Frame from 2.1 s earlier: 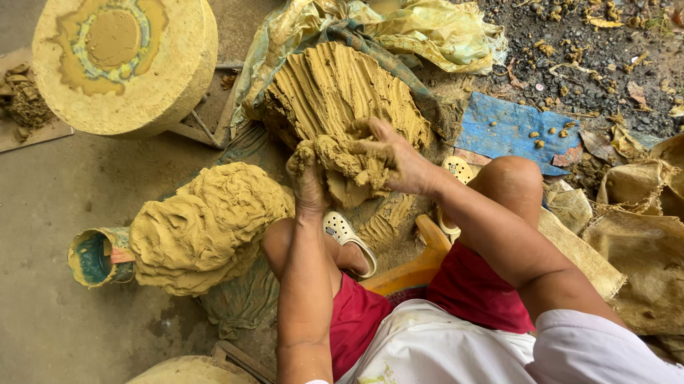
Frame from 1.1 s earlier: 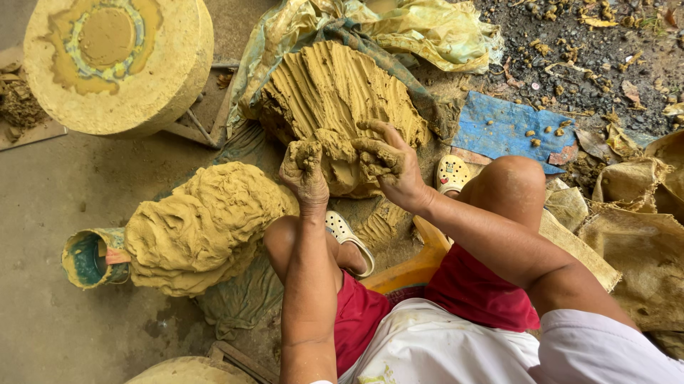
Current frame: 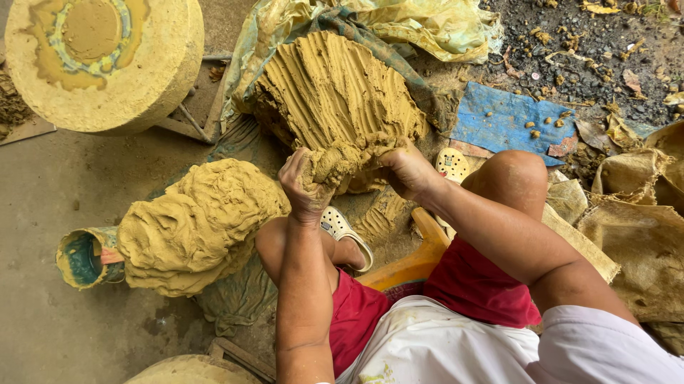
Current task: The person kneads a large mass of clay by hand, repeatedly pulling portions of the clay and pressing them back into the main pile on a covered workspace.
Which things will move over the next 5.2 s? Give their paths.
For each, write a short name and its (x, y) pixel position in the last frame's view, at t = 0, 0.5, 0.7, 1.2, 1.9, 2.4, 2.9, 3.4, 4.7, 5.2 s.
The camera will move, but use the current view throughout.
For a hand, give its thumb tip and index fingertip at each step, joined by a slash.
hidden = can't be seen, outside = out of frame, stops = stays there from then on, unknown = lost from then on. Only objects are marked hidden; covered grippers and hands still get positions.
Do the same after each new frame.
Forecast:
small lump of ochre clay: (342, 163) (341, 169) (339, 168) (313, 159) (343, 163) (350, 161) (344, 124) (352, 154) stops
left hand: (341, 165)/(323, 153) (342, 179)/(318, 150) (336, 169)/(317, 149) (280, 149)/(290, 149) (316, 154)/(316, 144) (333, 155)/(307, 146) (294, 154)/(300, 119) (352, 156)/(335, 147) (319, 137)/(327, 148) (323, 149)/(324, 135)
right hand: (375, 166)/(363, 147) (375, 168)/(379, 115) (378, 166)/(370, 142) (388, 153)/(379, 128) (429, 93)/(434, 59) (379, 144)/(368, 121) (354, 155)/(378, 100) (366, 165)/(364, 131) (362, 142)/(348, 123) (354, 154)/(356, 122)

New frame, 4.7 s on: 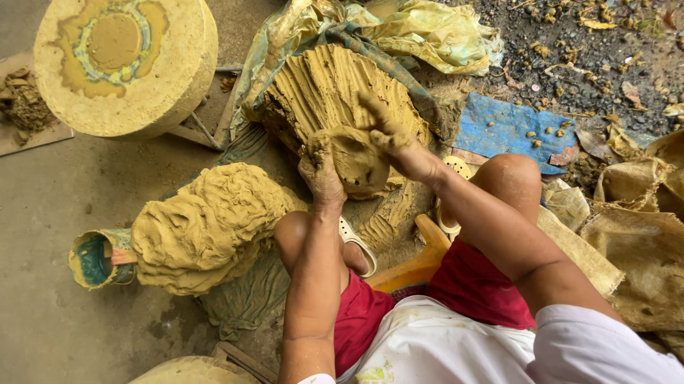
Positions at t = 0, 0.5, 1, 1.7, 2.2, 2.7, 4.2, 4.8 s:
small lump of ochre clay: (353, 160) (356, 157) (373, 135) (358, 152) (362, 153) (349, 156) (356, 152) (369, 145)
left hand: (325, 141)/(332, 152) (329, 153)/(330, 141) (367, 163)/(313, 122) (327, 146)/(335, 151) (338, 157)/(341, 149) (305, 153)/(320, 132) (336, 156)/(346, 155) (377, 159)/(358, 149)
right hand: (366, 143)/(353, 127) (358, 156)/(360, 126) (381, 129)/(402, 109) (374, 151)/(375, 94) (376, 135)/(390, 100) (360, 183)/(338, 157) (352, 178)/(360, 132) (381, 145)/(377, 122)

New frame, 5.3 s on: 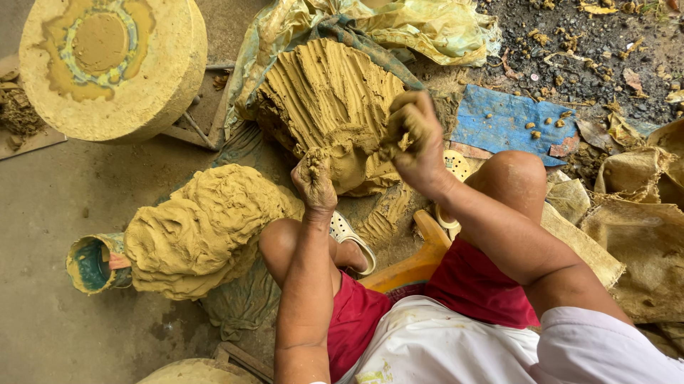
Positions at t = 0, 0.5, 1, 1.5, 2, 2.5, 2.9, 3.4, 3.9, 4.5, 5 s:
small lump of ochre clay: (345, 162) (349, 161) (339, 158) (336, 165) (333, 163) (364, 134) (358, 154) (367, 148) (346, 148) (376, 147) (345, 153)
left hand: (320, 161)/(317, 156) (337, 164)/(338, 160) (320, 158)/(331, 160) (308, 165)/(327, 164) (317, 171)/(309, 154) (326, 169)/(330, 131) (350, 152)/(349, 148) (309, 146)/(287, 119) (332, 159)/(325, 147) (331, 173)/(306, 119) (335, 156)/(327, 144)
right hand: (377, 136)/(382, 131) (352, 171)/(353, 161) (344, 185)/(343, 167) (343, 185)/(337, 161) (350, 182)/(342, 159) (363, 145)/(380, 98) (360, 150)/(380, 121) (379, 129)/(370, 117) (387, 122)/(386, 112) (384, 127)/(380, 115) (381, 146)/(373, 111)

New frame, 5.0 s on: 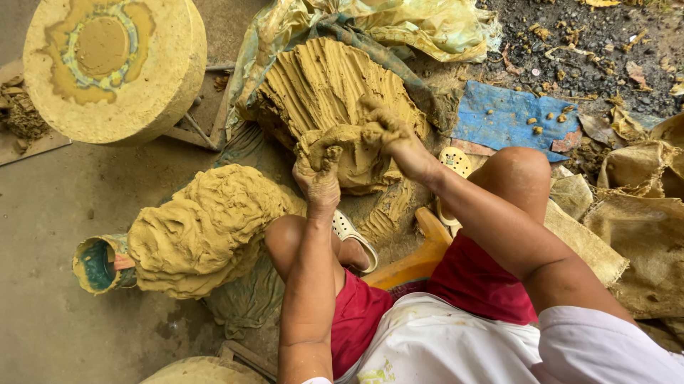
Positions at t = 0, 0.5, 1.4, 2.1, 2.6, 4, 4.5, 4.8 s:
small lump of ochre clay: (344, 153) (347, 157) (338, 158) (316, 154) (322, 154) (357, 153) (347, 152) (350, 148)
left hand: (335, 155)/(327, 144) (333, 150)/(321, 139) (322, 154)/(310, 144) (305, 154)/(297, 146) (317, 151)/(303, 142) (339, 158)/(322, 123) (335, 151)/(323, 140) (351, 174)/(317, 125)
right hand: (380, 145)/(372, 111) (374, 138)/(388, 126) (351, 161)/(384, 116) (374, 154)/(365, 140) (362, 180)/(352, 153) (372, 144)/(377, 114) (367, 148)/(372, 125) (378, 137)/(382, 114)

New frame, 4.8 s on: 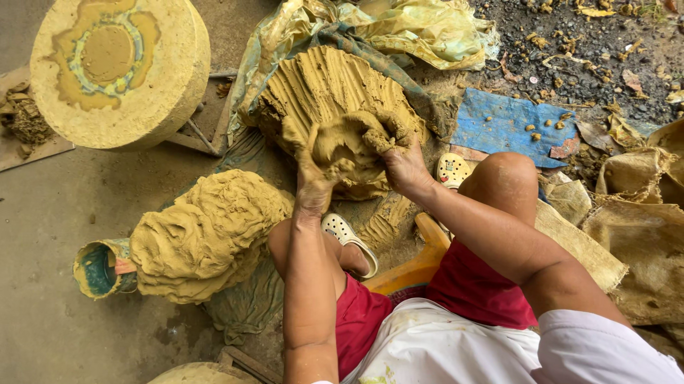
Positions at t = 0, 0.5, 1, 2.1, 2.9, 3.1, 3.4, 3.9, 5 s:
small lump of ochre clay: (349, 149) (312, 163) (352, 151) (352, 165) (336, 170) (343, 170) (347, 176) (344, 176) (330, 173)
left hand: (350, 176)/(316, 127) (288, 159)/(288, 149) (298, 173)/(293, 131) (340, 168)/(329, 138) (307, 154)/(310, 145) (311, 152)/(330, 138) (320, 158)/(335, 143) (320, 157)/(336, 144) (297, 154)/(305, 143)
right hand: (377, 139)/(382, 115) (379, 134)/(367, 127) (362, 138)/(356, 120) (380, 160)/(365, 124) (366, 179)/(372, 141) (353, 182)/(347, 153) (346, 191)/(341, 162) (352, 199)/(339, 171) (377, 188)/(376, 153)

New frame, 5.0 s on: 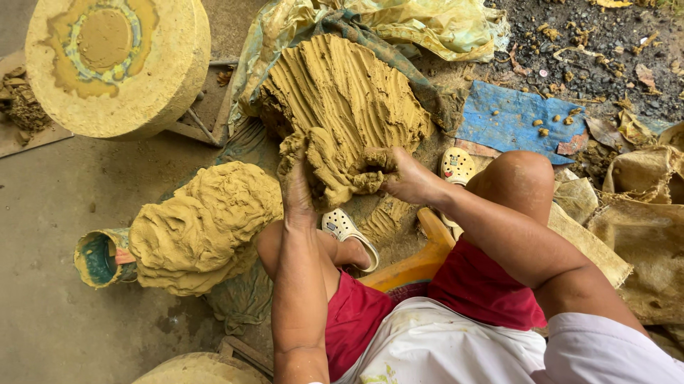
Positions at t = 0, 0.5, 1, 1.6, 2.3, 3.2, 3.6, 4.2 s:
small lump of ochre clay: (333, 167) (325, 163) (354, 149) (351, 154) (329, 156) (355, 153) (321, 145) (357, 144)
left hand: (300, 148)/(307, 136) (288, 147)/(293, 134) (364, 173)/(334, 136) (350, 153)/(333, 138) (317, 152)/(303, 136) (296, 177)/(322, 147) (281, 158)/(293, 139) (301, 172)/(266, 130)
right hand: (381, 184)/(380, 148) (386, 181)/(379, 153) (366, 145)/(367, 134) (379, 165)/(367, 144) (415, 139)/(406, 143) (358, 146)/(361, 130) (368, 132)/(369, 129) (381, 147)/(379, 124)

